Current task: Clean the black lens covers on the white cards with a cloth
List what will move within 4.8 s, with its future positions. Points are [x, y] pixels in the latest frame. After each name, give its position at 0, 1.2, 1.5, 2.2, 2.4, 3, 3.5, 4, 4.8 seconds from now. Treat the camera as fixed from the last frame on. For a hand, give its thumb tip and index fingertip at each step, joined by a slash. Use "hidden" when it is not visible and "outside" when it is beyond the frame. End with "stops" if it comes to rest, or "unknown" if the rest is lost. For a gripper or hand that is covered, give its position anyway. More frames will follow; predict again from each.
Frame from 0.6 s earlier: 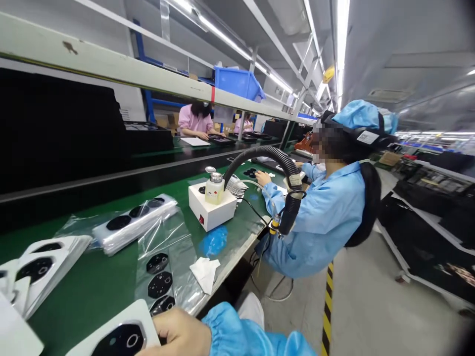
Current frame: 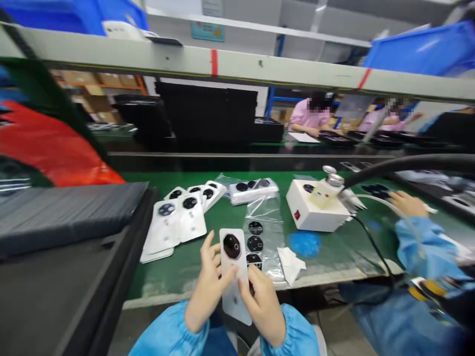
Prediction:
white card with black lens cover: [235, 275] [210, 222] [206, 215] [217, 221] [215, 224] [205, 231] [213, 214] [219, 217] [209, 208]
stack of white cards with black lenses: [191, 218] [172, 213] [181, 213] [194, 200] [198, 196] [203, 203] [213, 209] [220, 207] [209, 206]
left hand: [231, 257]/[213, 230] [185, 202]/[181, 198] [172, 199]/[170, 196] unknown

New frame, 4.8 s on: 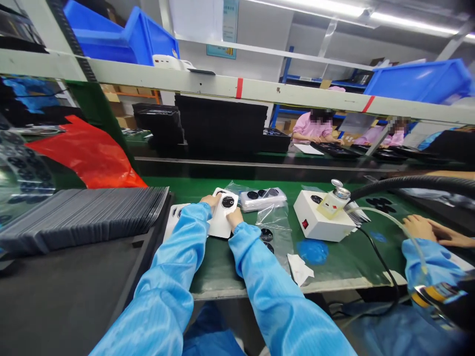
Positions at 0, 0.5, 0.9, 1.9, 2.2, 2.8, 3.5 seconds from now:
white card with black lens cover: [223, 215] [219, 212] [221, 211] [221, 210] [220, 215] [222, 226] [222, 224]
fanned pile of white cards: [218, 196] [220, 218] [220, 218] [219, 217] [222, 205] [220, 202] [220, 213]

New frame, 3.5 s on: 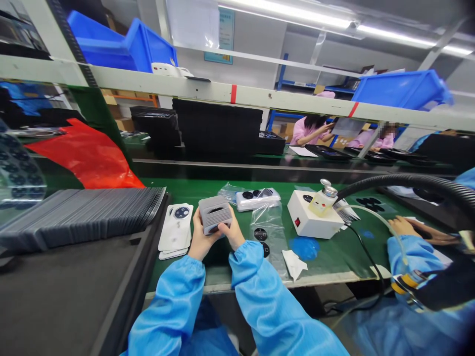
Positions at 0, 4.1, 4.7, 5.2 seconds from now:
stack of white cards with black lenses: [215, 215] [272, 171] [290, 180] [290, 180]
right hand: [219, 225]/[225, 198] [274, 175]/[279, 174] [243, 160]/[247, 156] [245, 264]/[242, 240]

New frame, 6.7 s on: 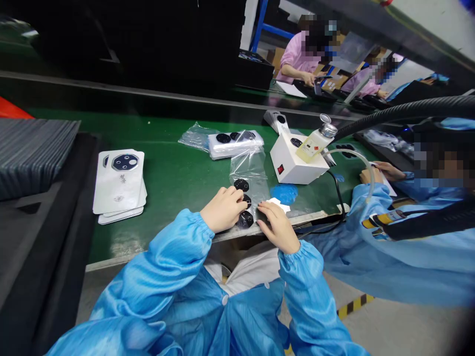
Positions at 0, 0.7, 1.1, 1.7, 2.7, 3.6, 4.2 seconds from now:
pile of white cards with blue film: [121, 188] [126, 184] [129, 181] [151, 208] [168, 216] stops
white card with octagonal lens: [121, 181] [129, 179] [133, 178] [149, 207] [257, 267] [255, 270] [254, 271]
blue protective film: [125, 162] [126, 160] [133, 163] [160, 185] [276, 234] [276, 242] [272, 242]
left hand: [241, 213]/[241, 209] [147, 186]/[124, 173] [145, 190]/[131, 178] [162, 225]/[143, 198] [267, 244]/[250, 218] [260, 233]/[265, 225] [252, 232]/[262, 220]
right hand: [258, 221]/[255, 208] [192, 243]/[183, 236] [182, 251]/[177, 243] [196, 233]/[196, 209] [275, 240]/[274, 223] [283, 232]/[282, 237] [278, 234]/[280, 239]

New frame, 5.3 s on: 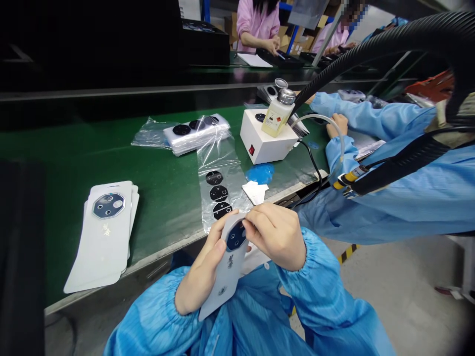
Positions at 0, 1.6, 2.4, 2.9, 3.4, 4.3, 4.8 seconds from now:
white card with octagonal lens: [226, 265] [220, 255] [294, 241] [336, 222] [312, 242] [231, 280] [213, 281]
blue protective film: [236, 235] [219, 264] hidden hidden hidden hidden hidden
air gun with black hose: [375, 178] [375, 178] [375, 178] [375, 178] [375, 178] [384, 171] [362, 179]
left hand: [224, 232]/[234, 213] [202, 212]/[205, 191] [295, 197]/[316, 203] [346, 192]/[357, 198] [326, 206]/[339, 215] [226, 218]/[237, 205] [193, 221]/[224, 209]
right hand: [246, 220]/[245, 224] [234, 280]/[232, 288] [296, 193]/[298, 190] unknown

